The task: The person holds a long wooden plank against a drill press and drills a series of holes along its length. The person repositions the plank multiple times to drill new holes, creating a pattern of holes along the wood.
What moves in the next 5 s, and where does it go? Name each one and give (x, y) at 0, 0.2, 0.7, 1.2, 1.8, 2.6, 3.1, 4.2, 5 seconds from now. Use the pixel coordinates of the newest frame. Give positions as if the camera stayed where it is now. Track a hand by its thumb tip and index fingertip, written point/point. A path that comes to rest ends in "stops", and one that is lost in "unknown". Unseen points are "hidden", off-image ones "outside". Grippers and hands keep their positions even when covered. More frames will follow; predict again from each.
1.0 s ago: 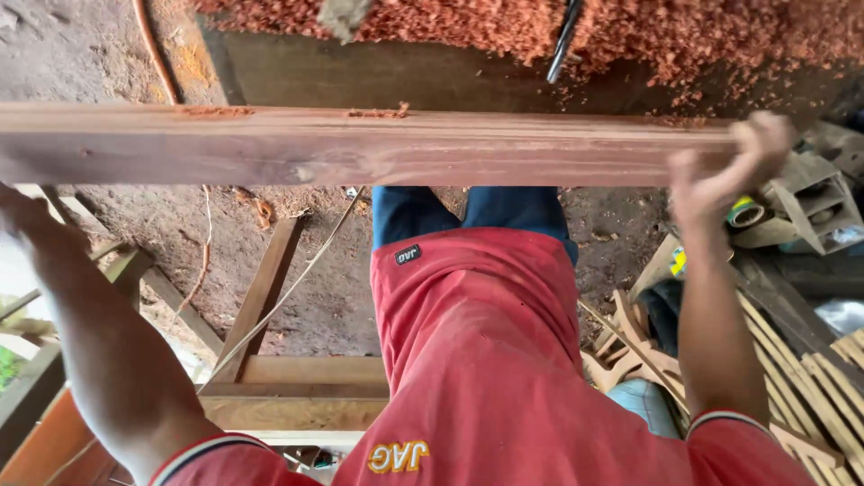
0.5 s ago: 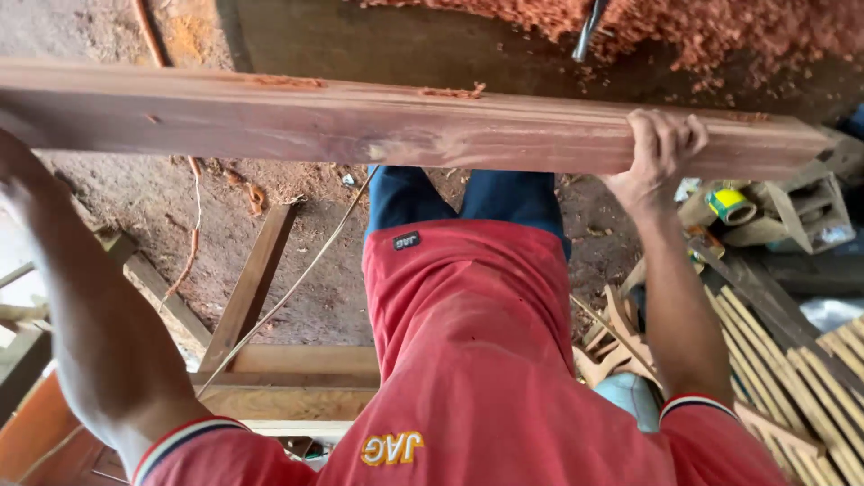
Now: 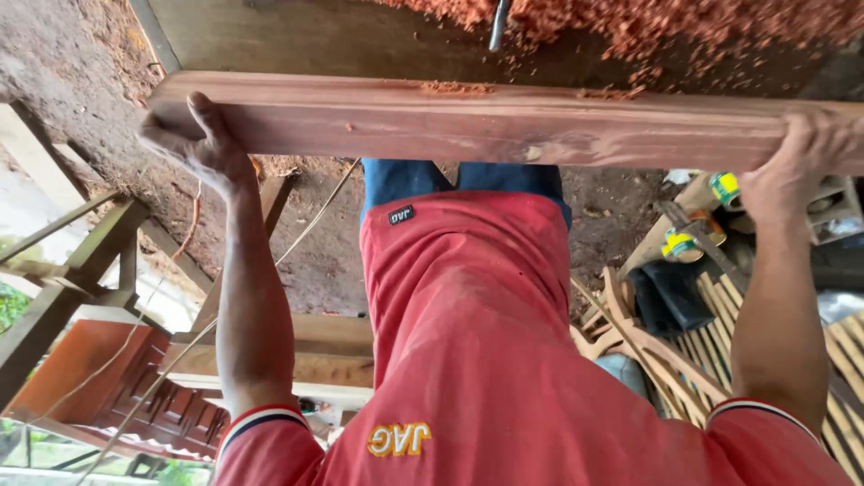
long reddish wooden plank: (551, 126) (557, 135) (563, 130) (547, 118) (546, 172) (511, 179) (509, 165) (556, 175) (565, 131)
left hand: (191, 97)/(167, 115) (211, 101)/(171, 108) (318, 133)/(256, 148) (407, 239)/(401, 236) (298, 139)/(281, 159) (237, 194)/(239, 178) (318, 179)/(244, 146) (334, 142)/(336, 129) (330, 118)/(311, 89)
right hand: (755, 165)/(785, 122) (731, 170)/(793, 121) (634, 187)/(733, 116) (634, 173)/(706, 117) (781, 155)/(765, 175) (728, 199)/(717, 170) (623, 216)/(701, 187) (633, 214)/(665, 171) (666, 147)/(666, 123)

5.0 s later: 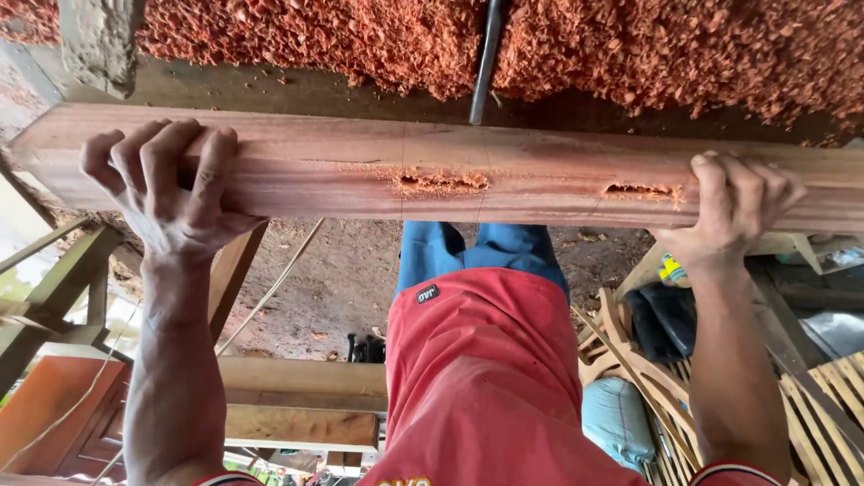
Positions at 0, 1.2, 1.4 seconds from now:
left hand: (256, 164)/(222, 129) (223, 147)/(210, 112) (213, 146)/(210, 116)
right hand: (694, 189)/(695, 160) (687, 172)/(705, 144) (692, 163)/(709, 140)

